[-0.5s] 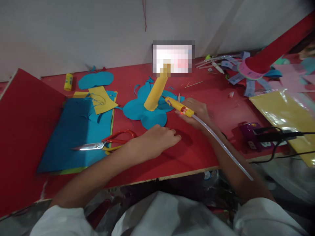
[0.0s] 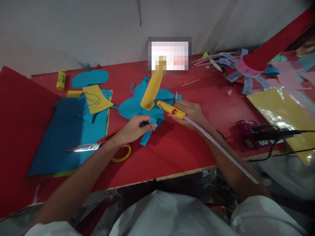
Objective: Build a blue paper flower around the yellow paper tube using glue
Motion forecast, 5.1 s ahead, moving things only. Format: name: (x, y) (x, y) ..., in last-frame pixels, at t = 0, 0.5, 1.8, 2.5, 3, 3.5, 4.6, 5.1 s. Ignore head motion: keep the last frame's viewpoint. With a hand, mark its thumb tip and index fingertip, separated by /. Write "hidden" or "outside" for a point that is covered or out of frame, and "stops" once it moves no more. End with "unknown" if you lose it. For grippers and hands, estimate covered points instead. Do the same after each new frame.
yellow hot glue gun: (172, 110) (171, 111) (169, 114) (168, 115) (167, 117) (162, 118) (164, 117) (165, 117)
blue paper strip: (148, 133) (147, 130) (144, 124) (143, 120) stops
left hand: (159, 125)/(151, 131) (154, 120)/(151, 125) (146, 113)/(140, 118) (144, 108)/(136, 120) (140, 106)/(134, 114) (141, 107)/(135, 115) stops
right hand: (169, 115)/(174, 114) (168, 116)/(173, 115) (166, 121)/(171, 117) (165, 122)/(170, 118) (165, 122)/(169, 118) (161, 122)/(168, 119) unknown

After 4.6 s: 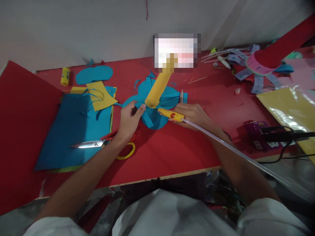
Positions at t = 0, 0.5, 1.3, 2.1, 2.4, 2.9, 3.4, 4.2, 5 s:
blue paper strip: (147, 118) (147, 118) (145, 119) (150, 114) (151, 115) (150, 111) (152, 110) (154, 112) (155, 113)
left hand: (147, 104)/(139, 113) (147, 104)/(141, 114) (150, 107)/(137, 117) (147, 109)/(148, 110) (152, 113)/(149, 110) (147, 108)/(143, 113) (148, 109)/(149, 110) (152, 119)/(155, 117) (152, 120)/(154, 122)

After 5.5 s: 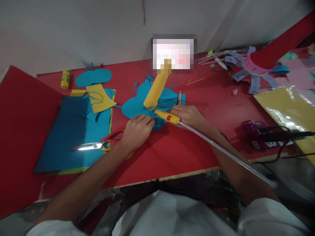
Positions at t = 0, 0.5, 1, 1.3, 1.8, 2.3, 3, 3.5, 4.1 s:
blue paper strip: (156, 119) (158, 123) stops
left hand: (151, 122)/(151, 125) (158, 125)/(151, 126) (154, 124)/(152, 122) stops

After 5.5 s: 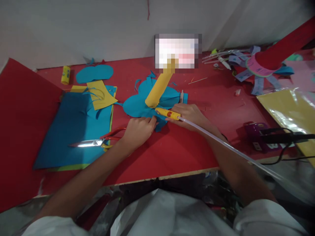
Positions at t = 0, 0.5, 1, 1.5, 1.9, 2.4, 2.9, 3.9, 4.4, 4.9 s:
left hand: (156, 123)/(153, 122) (156, 123)/(152, 122) (156, 123)/(152, 122) (156, 123)/(153, 122) (155, 123)/(153, 122) (156, 123)/(152, 122) (157, 60)/(149, 54) (172, 56)/(166, 60) (166, 59)/(161, 59) (175, 79)/(171, 69)
right hand: (167, 119)/(173, 117) (169, 118)/(175, 117) (168, 120)/(173, 117) (166, 120)/(172, 116) (165, 119)/(172, 117) (167, 119)/(174, 117) (171, 117)/(175, 113) (171, 121)/(176, 117) (176, 117)/(179, 117) (175, 117)/(177, 119)

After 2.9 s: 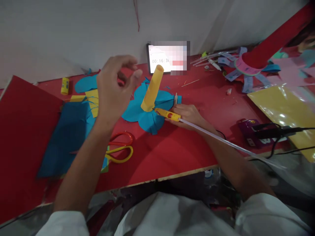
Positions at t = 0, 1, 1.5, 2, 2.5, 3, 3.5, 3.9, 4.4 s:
yellow hot glue gun: (168, 115) (167, 119) (168, 119) (167, 120) (169, 121) (168, 121) (181, 108) (194, 96) (192, 94)
blue paper strip: (179, 100) (179, 100) (179, 100) (179, 100) (179, 100) (179, 100) (179, 100) (179, 100) (178, 109)
left hand: (144, 73)/(138, 67) (157, 68)/(153, 70) (153, 70)/(148, 70) (163, 86)/(160, 77) (160, 79)/(152, 69) (158, 79)/(154, 71) (160, 76)/(156, 65) (163, 88)/(168, 93) (181, 128)/(179, 120)
right hand: (166, 120)/(169, 116) (166, 124)/(171, 119) (169, 120)/(173, 120) (169, 120)/(171, 121) stops

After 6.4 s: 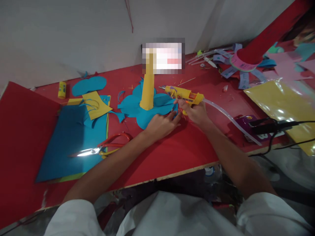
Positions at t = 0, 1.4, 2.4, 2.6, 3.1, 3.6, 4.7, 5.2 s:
yellow hot glue gun: (185, 95) (173, 106) (172, 107) (172, 107) (171, 108) hidden (162, 117) (164, 116)
blue paper strip: (175, 111) (162, 131) (161, 131) (159, 138) (157, 131) (125, 106) (137, 106) (138, 106)
left hand: (178, 123)/(180, 114) (165, 132)/(166, 120) (166, 131)/(165, 129) (164, 132)/(166, 133) (160, 124)/(152, 133) (133, 104)/(133, 108) (137, 105)/(136, 110) (138, 105)/(136, 111)
right hand: (178, 99)/(175, 105) (167, 111)/(172, 113) stops

